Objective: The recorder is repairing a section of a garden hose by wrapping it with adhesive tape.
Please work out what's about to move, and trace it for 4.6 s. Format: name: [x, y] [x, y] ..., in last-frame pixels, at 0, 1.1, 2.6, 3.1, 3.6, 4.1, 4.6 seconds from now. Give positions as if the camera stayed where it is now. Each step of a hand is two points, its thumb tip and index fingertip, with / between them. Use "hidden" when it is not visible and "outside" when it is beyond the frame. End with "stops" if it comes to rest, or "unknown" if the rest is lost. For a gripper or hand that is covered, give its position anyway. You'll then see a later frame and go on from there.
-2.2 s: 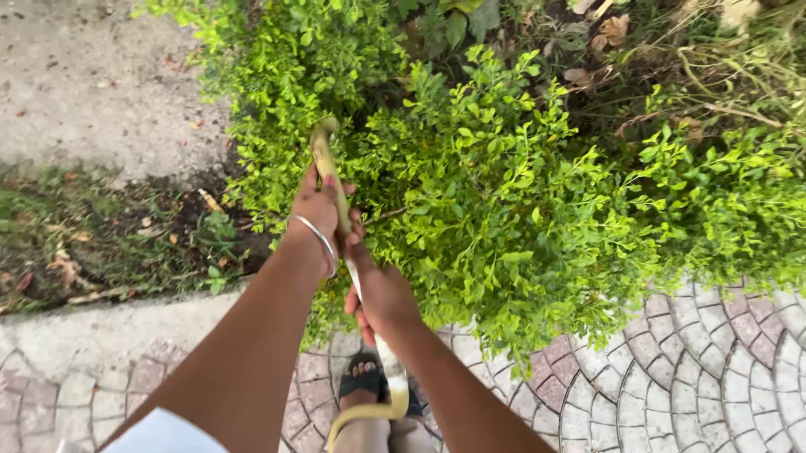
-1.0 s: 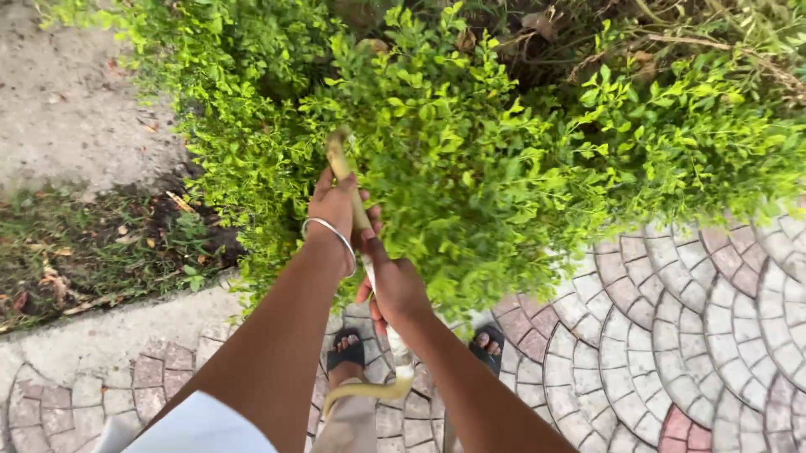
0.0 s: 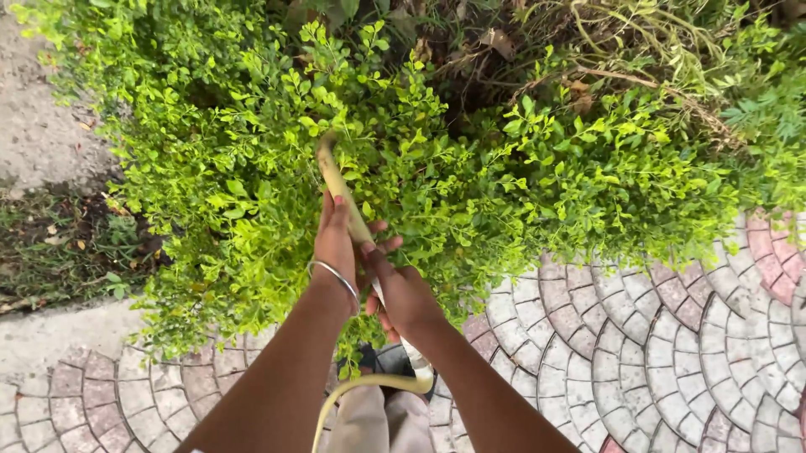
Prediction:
yellow garden hose with white taped section: [377, 283] [363, 277] [537, 245] [553, 223] [512, 203] [494, 149] [516, 121]
left hand: [338, 200]/[326, 191] [363, 166]/[372, 172] [519, 188]/[507, 176] [515, 221]/[538, 251] [483, 217]/[487, 262] [506, 175]/[476, 154] [529, 141]/[509, 110]
right hand: [370, 244]/[373, 305] [373, 226]/[349, 261] [533, 202]/[516, 225] [578, 144]/[544, 203] [524, 155]/[522, 153] [486, 143]/[502, 101] [512, 128]/[515, 89]

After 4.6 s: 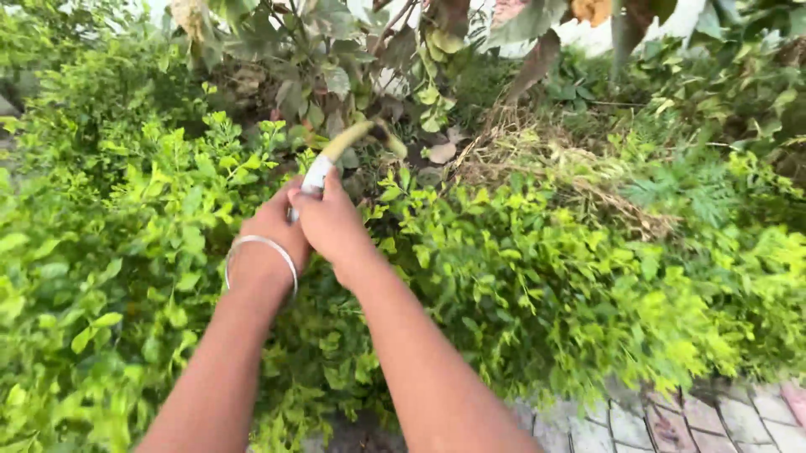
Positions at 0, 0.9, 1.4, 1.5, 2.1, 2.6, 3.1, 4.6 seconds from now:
yellow garden hose with white taped section: [306, 191] [280, 189] [315, 211] [323, 215] [366, 285] [366, 284] [370, 267] [352, 281]
left hand: [307, 204]/[297, 178] [294, 188]/[266, 191] [330, 218]/[302, 200] [339, 225]/[313, 206] [379, 240]/[363, 249] [387, 237]/[371, 240] [399, 232]/[378, 230] [375, 248]/[367, 264]
right hand: [295, 193]/[316, 169] [290, 191]/[284, 179] [325, 210]/[326, 182] [332, 215]/[337, 187] [374, 228]/[367, 225] [383, 220]/[389, 215] [389, 213]/[409, 186] [368, 235]/[359, 236]

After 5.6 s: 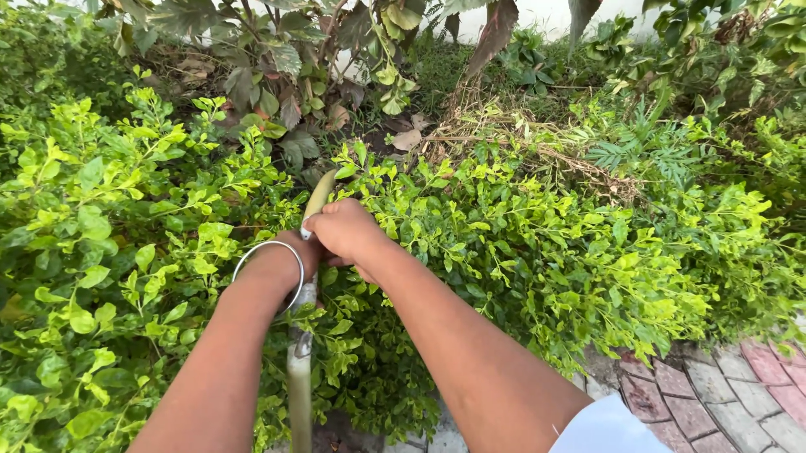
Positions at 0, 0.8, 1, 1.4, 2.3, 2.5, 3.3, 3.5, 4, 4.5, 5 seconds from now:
yellow garden hose with white taped section: [306, 271] [295, 248] [295, 241] [300, 248] [372, 279] [365, 279] outside outside hidden outside outside
left hand: [323, 238]/[308, 254] [310, 213]/[297, 230] [309, 206]/[297, 224] [326, 211]/[309, 221] [374, 248]/[376, 258] [324, 222]/[338, 237] outside outside unknown
right hand: [307, 224]/[305, 232] [295, 204]/[297, 182] [294, 200]/[304, 173] [303, 193]/[315, 173] [355, 186]/[348, 196] [334, 182]/[324, 194] outside outside unknown

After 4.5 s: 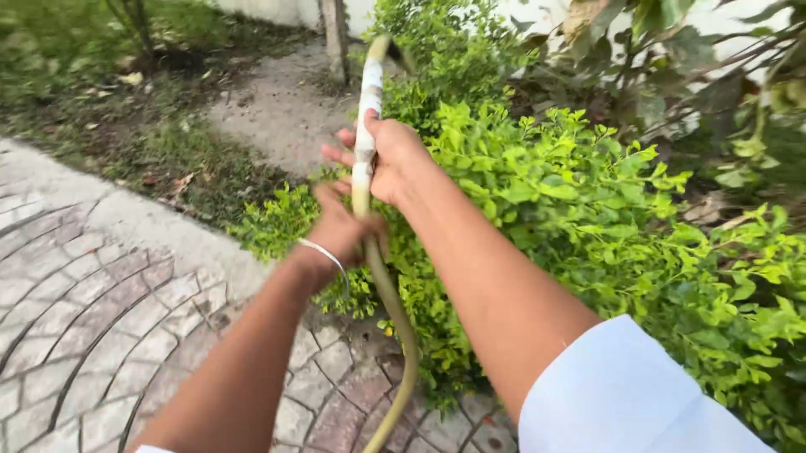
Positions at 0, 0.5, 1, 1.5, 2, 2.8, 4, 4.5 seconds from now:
yellow garden hose with white taped section: [365, 136] [366, 163] [375, 214] [360, 207] [350, 201] [355, 200] [377, 208] [358, 214]
left hand: [380, 220]/[352, 192] [260, 200]/[255, 187] [355, 262]/[350, 234] [360, 254]/[341, 248] [352, 218]/[334, 215] [355, 220]/[339, 222] [350, 277]/[333, 268] [365, 237]/[350, 202]
right hand: [367, 113]/[353, 118] [383, 137]/[368, 143] [372, 190]/[377, 198] [355, 187]/[368, 173] [360, 181]/[358, 198] [358, 192]/[360, 185] [387, 170]/[391, 174] [359, 190]/[355, 194]

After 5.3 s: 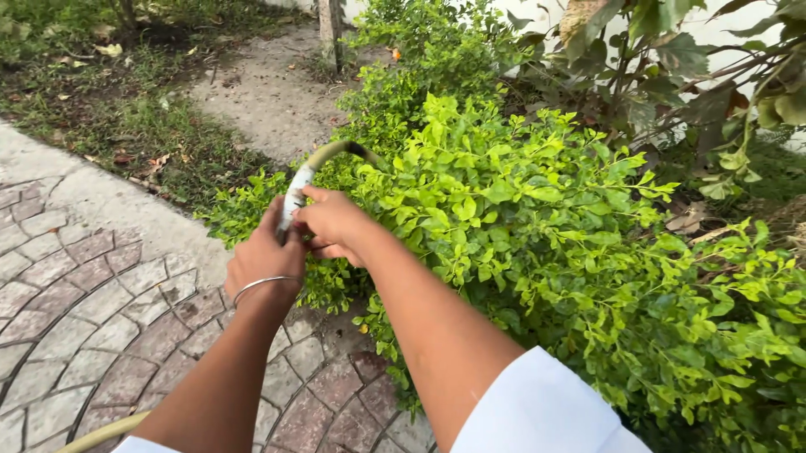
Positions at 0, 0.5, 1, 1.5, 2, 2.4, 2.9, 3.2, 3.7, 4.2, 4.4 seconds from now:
yellow garden hose with white taped section: [291, 208] [284, 191] [299, 194] [322, 175] [295, 161] [289, 163] [290, 179] [275, 183] [251, 191] [278, 240] [278, 225]
left hand: [301, 226]/[278, 198] [289, 218]/[268, 190] [308, 211]/[286, 188] [325, 189]/[311, 165] [304, 164]/[282, 167] [296, 175]/[279, 190] [295, 192]/[281, 205] [286, 197]/[267, 202] [265, 193]/[248, 202] [290, 199]/[282, 202] [292, 200]/[285, 205]
right hand: [295, 216]/[296, 188] [278, 212]/[289, 179] [290, 199]/[295, 177] [321, 185]/[331, 157] [296, 155]/[286, 169] [274, 169]/[279, 167] [276, 186]/[290, 173] [257, 193]/[260, 191] [226, 188]/[237, 189] [275, 192]/[277, 200] [273, 195]/[276, 202]

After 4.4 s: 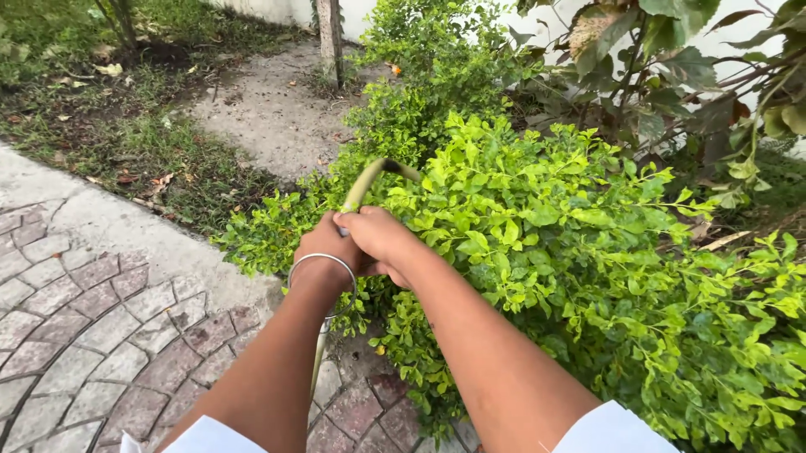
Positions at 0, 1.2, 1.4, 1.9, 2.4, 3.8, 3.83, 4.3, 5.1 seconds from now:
yellow garden hose with white taped section: [340, 245] [327, 232] [330, 230] [325, 235] [322, 234] [354, 189] [356, 189] [351, 189] [338, 196]
left hand: [356, 223]/[344, 226] [349, 237]/[324, 222] [350, 231]/[329, 225] [352, 251]/[320, 225] [353, 253]/[317, 226] [369, 207]/[358, 156] [370, 207]/[359, 156] [367, 216]/[354, 160] [347, 207]/[332, 165]
right hand: [338, 218]/[335, 223] [317, 222]/[336, 193] [326, 218]/[342, 196] [320, 224]/[323, 209] [316, 227]/[323, 206] [374, 175]/[372, 149] [375, 174]/[373, 150] [373, 183]/[371, 163] [348, 198]/[345, 167]

